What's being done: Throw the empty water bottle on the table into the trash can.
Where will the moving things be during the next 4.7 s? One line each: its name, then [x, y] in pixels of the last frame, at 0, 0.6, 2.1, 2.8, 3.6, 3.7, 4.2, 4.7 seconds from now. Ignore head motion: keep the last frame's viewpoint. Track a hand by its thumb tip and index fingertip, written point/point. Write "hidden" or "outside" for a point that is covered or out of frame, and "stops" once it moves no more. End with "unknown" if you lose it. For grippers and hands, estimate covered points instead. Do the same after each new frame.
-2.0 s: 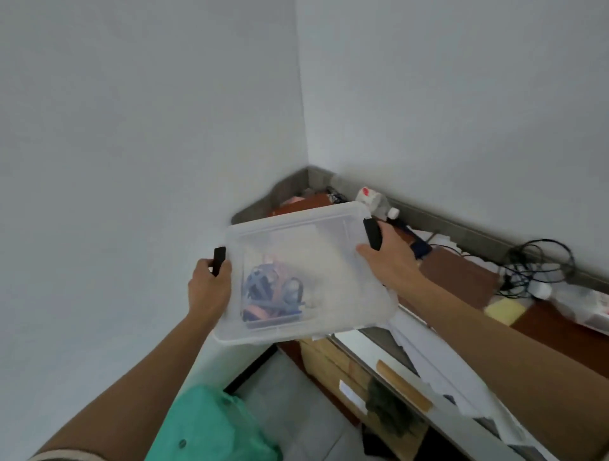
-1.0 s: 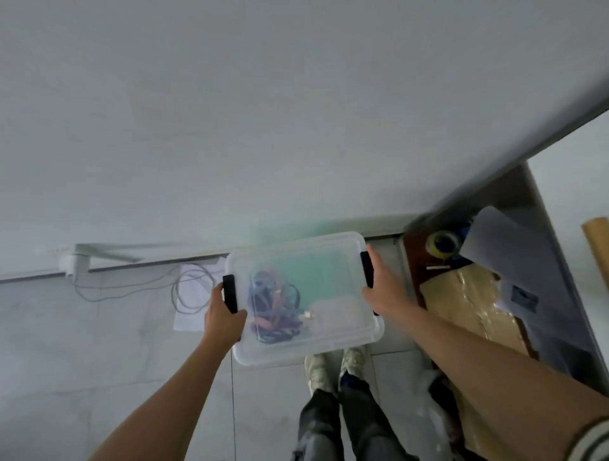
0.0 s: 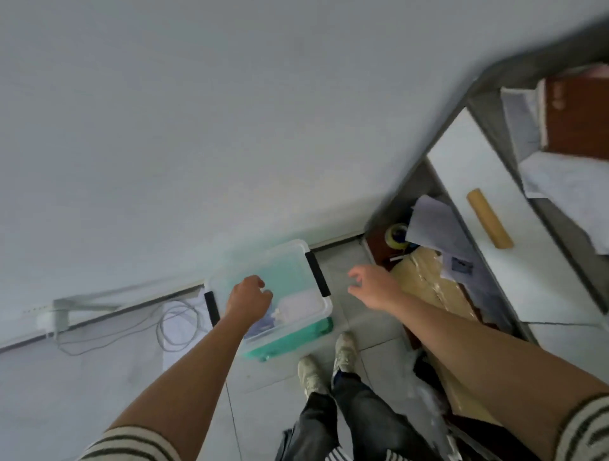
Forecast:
left hand: [266, 291]/[262, 285] [506, 203]/[492, 198] outside outside outside outside unknown
right hand: [349, 285]/[350, 271] outside outside outside unknown

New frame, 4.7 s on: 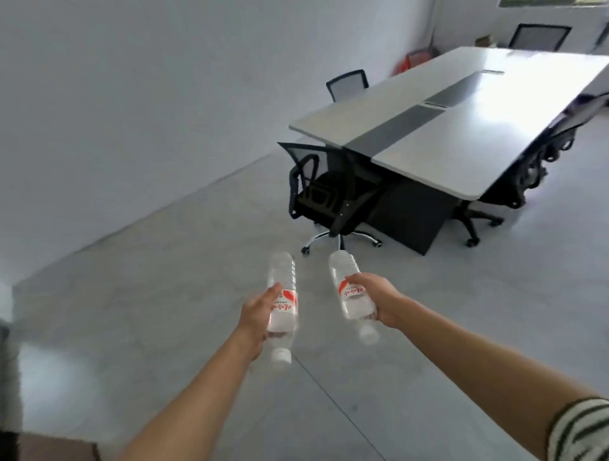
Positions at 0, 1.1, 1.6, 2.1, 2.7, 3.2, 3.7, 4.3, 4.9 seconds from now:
empty water bottle with red and white label: [283, 308] [560, 195] outside outside outside outside outside outside outside
empty water bottle with red and white label: [353, 295] outside outside outside outside outside outside outside outside
left hand: [283, 287]/[286, 299] [593, 164]/[578, 177] outside outside outside outside outside outside outside
right hand: [345, 281]/[347, 284] outside outside outside outside outside outside outside outside

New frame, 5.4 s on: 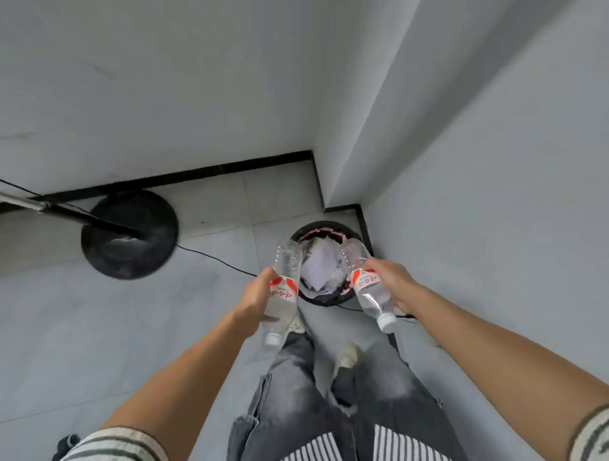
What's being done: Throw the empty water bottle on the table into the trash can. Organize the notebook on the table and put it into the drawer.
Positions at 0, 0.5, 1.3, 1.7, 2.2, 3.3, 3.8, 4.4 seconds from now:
empty water bottle with red and white label: [283, 293] [302, 278] [313, 270] [313, 270] [313, 270] hidden hidden hidden
empty water bottle with red and white label: [367, 283] [337, 267] [336, 271] [336, 271] [336, 271] hidden hidden hidden
left hand: [278, 276]/[283, 287] [296, 254]/[291, 256] [298, 257]/[299, 259] [312, 244]/[313, 249] [348, 274]/[343, 269] outside unknown
right hand: [361, 267]/[363, 273] [333, 253]/[342, 252] [336, 261]/[340, 260] [364, 250]/[366, 255] [424, 336]/[431, 323] unknown

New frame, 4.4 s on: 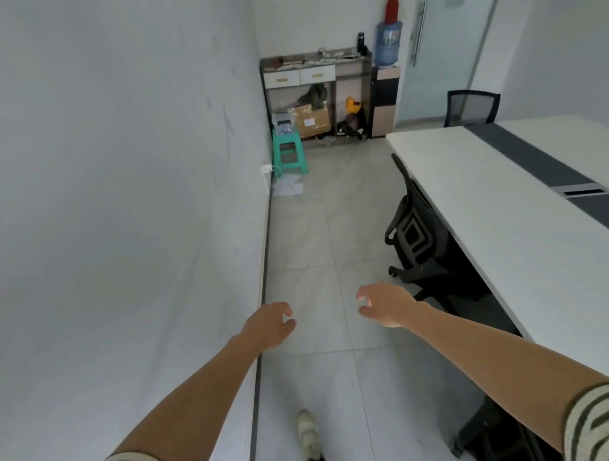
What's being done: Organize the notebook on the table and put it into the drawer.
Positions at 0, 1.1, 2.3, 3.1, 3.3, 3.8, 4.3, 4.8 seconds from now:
left hand: [293, 320]/[289, 316] [315, 133]/[312, 135] [335, 84]/[334, 86] [329, 68]/[328, 70] [327, 68]/[326, 70] [315, 66]/[314, 68] [308, 63]/[306, 65] [308, 67]/[306, 67]
right hand: [360, 306]/[358, 296] [352, 131]/[351, 131] [359, 83]/[360, 85] [348, 70]/[350, 71] [345, 69]/[345, 71] [330, 66]/[330, 68] [324, 71]/[324, 74] [323, 74]/[320, 79]

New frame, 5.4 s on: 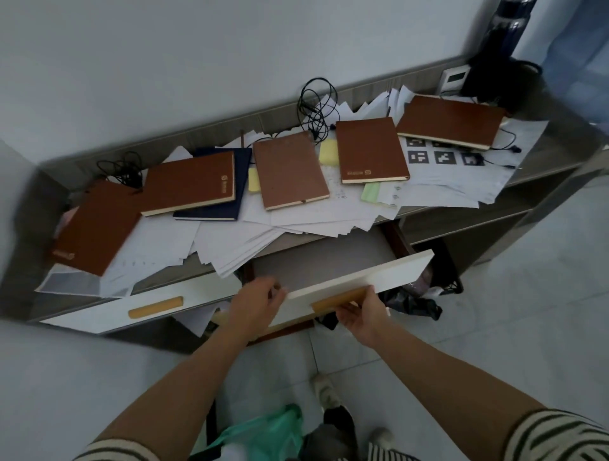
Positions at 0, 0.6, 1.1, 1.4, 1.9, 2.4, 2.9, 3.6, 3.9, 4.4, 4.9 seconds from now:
brown notebook: [450, 122] [450, 122] [450, 122] [450, 122] [447, 123] [444, 66] [367, 150] [371, 162] [372, 141] [299, 169] [302, 173]
brown notebook with logo: [371, 150] [371, 150] [371, 150] [371, 150] [371, 150] [370, 147] [356, 172] [371, 187] [369, 175] [307, 202] [314, 202]
pinkish-brown notebook: [290, 171] [290, 171] [290, 171] [290, 171] [290, 171] [290, 171] [290, 171] [290, 171] [290, 171] [263, 167] [263, 178]
left hand: [288, 286]/[279, 293] [276, 329]/[280, 324] [320, 288]/[312, 278] [346, 206]/[343, 204] [358, 159]/[342, 155] [352, 157]/[340, 157] [334, 146]/[340, 154] [352, 159]/[348, 155] [338, 133]/[345, 138] [259, 168]/[263, 176] [261, 174]/[268, 181]
right hand: [366, 285]/[347, 296] [369, 304]/[360, 308] [462, 255]/[460, 255] [478, 184]/[479, 181] [487, 138]/[486, 144] [484, 35]/[484, 49] [397, 90]/[396, 101] [391, 128]/[392, 133] [399, 95]/[397, 100] [308, 126]/[310, 132] [312, 148]/[310, 146]

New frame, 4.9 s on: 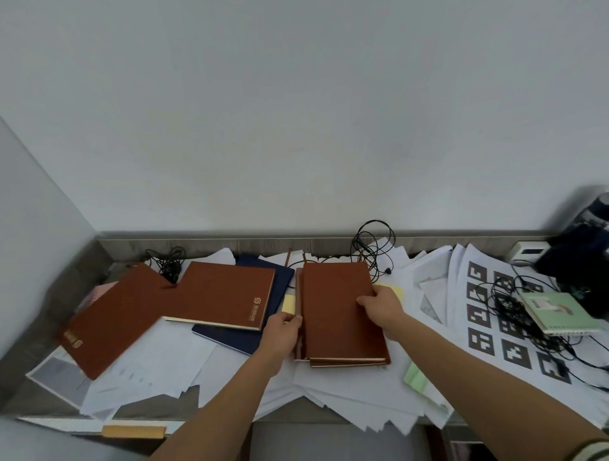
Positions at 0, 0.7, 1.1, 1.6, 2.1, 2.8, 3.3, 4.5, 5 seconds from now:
brown notebook: [342, 312] [344, 310] [306, 317] [311, 322] [319, 327] [346, 336] [344, 350] [341, 363] [342, 353]
brown notebook with logo: [347, 362] [350, 365] [306, 367] [308, 376] [308, 374] hidden hidden hidden hidden
pinkish-brown notebook: [299, 309] [296, 308] [301, 372] [276, 322] hidden hidden hidden hidden hidden
brown notebook with logo: [220, 295] [220, 295] [221, 296] [226, 291] [251, 291] [302, 330] [304, 328] [312, 325] [330, 337]
brown notebook with logo: [114, 319] [114, 319] [114, 319] [114, 319] [114, 319] [114, 319] [114, 319] [178, 257] [277, 313]
left hand: [297, 314]/[303, 321] [311, 326]/[305, 322] [211, 311]/[206, 319] [198, 293]/[194, 295] [209, 261]/[214, 261] [279, 284]/[274, 285] [195, 319]/[172, 290] [158, 229]/[157, 222] [247, 289]/[251, 288]
right hand: [360, 298]/[357, 293] [356, 278]/[358, 287] [314, 290]/[315, 300] [319, 294]/[317, 305] [322, 290]/[320, 304] [345, 285]/[322, 304] [315, 301]/[324, 303] [315, 301]/[324, 304] [325, 292]/[326, 300]

